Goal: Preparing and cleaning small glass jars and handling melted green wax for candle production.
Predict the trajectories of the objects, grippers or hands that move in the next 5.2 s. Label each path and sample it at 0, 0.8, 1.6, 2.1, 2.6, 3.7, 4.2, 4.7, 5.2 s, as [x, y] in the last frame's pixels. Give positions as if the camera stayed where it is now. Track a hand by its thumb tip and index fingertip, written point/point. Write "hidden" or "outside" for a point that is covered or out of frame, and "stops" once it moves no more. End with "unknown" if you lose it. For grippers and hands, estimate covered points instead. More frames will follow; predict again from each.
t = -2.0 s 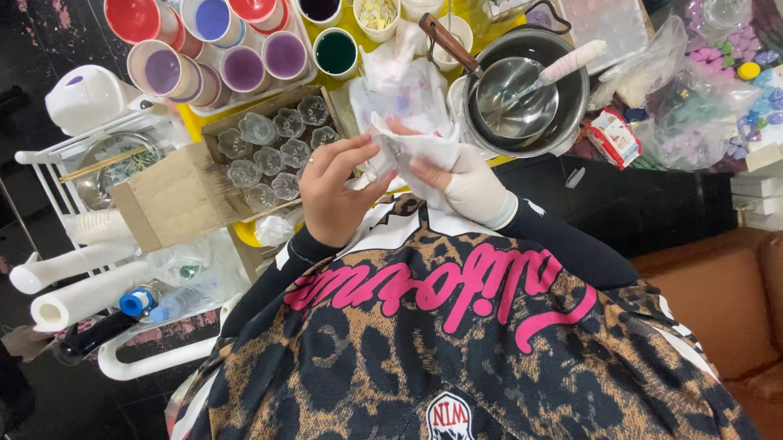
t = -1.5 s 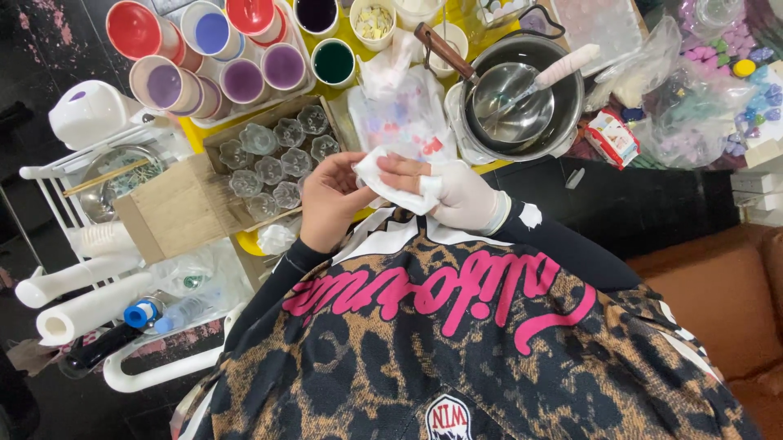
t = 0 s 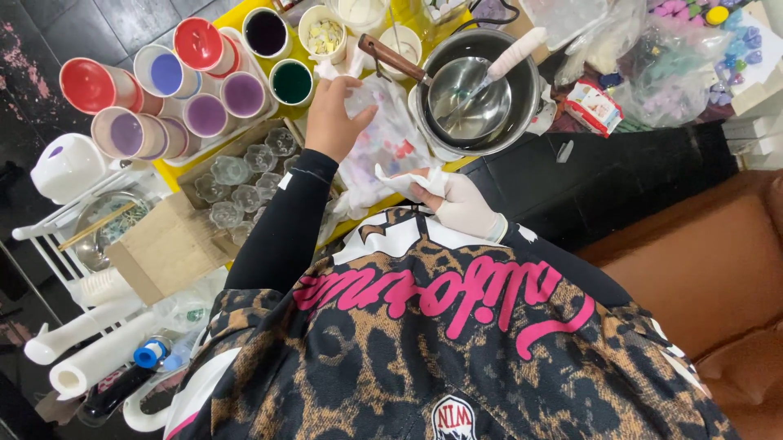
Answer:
white paper tissue: [414, 183] [409, 175] [411, 174] [408, 168] [410, 153] [381, 183] [389, 180] [373, 217] [377, 201]
small hexagonal glass jar: [356, 97] [324, 140] [289, 165] stops
small hexagonal glass jar: [230, 170] [230, 170] [230, 170] [250, 162] [276, 169] [343, 184] [354, 189] [344, 215] [351, 208]
left hand: [374, 111]/[358, 87] [357, 140]/[334, 103] [344, 148]/[327, 121] [276, 159]/[227, 149] [292, 174]/[255, 150] [369, 205]/[332, 143] [372, 203]/[362, 162] [377, 221]/[362, 194] [373, 210]/[369, 177]
right hand: [412, 188]/[396, 183] [412, 180]/[399, 174] [416, 176]/[403, 168] [411, 172]/[401, 167] [413, 162]/[397, 146] [374, 212]/[362, 161] [387, 196]/[382, 176] [373, 222]/[345, 205] [379, 214]/[356, 192]

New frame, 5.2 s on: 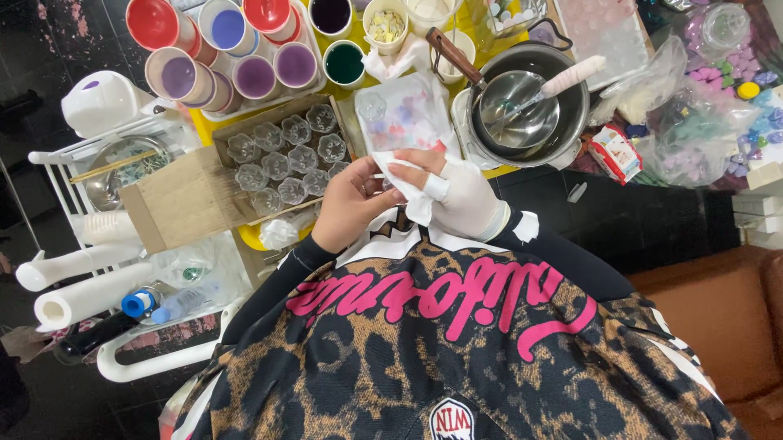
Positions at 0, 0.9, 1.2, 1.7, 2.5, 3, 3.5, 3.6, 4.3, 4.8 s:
white paper tissue: [410, 183] [413, 183] [416, 186] [416, 173] [419, 181] [429, 148] [418, 150] [413, 156] [420, 156] [417, 166]
small hexagonal glass jar: [385, 183] [395, 182] [393, 176] [372, 174] [386, 182] [364, 163] [380, 160] [382, 161] [385, 164] [390, 174]
left hand: [399, 194]/[400, 162] [407, 206]/[392, 156] [410, 203]/[387, 155] [396, 198]/[365, 150] [396, 197]/[392, 156] [368, 177]/[356, 139] [381, 175]/[375, 135] [388, 181]/[371, 135] [393, 186]/[376, 139] [397, 194]/[382, 153]
right hand: [408, 197]/[393, 170] [419, 191]/[393, 159] [410, 183]/[389, 162] [417, 158]/[399, 156] [431, 153]/[394, 161] [439, 155]/[421, 133] [426, 156]/[405, 121] [424, 154]/[400, 123] [418, 168]/[401, 128] [412, 186]/[393, 154]

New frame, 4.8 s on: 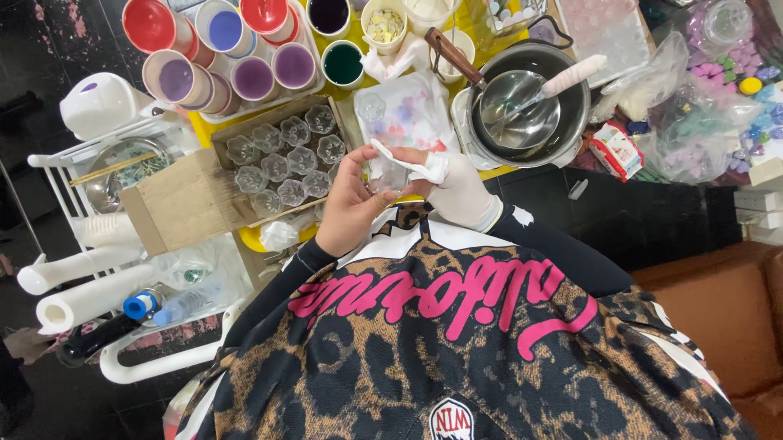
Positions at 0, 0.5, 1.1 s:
small hexagonal glass jar: [387, 174] [389, 169] [396, 190]
left hand: [395, 194]/[379, 152] [393, 188]/[371, 147] [404, 220]/[404, 162]
right hand: [409, 186]/[390, 153] [411, 180]/[404, 167] [413, 181]/[402, 179]

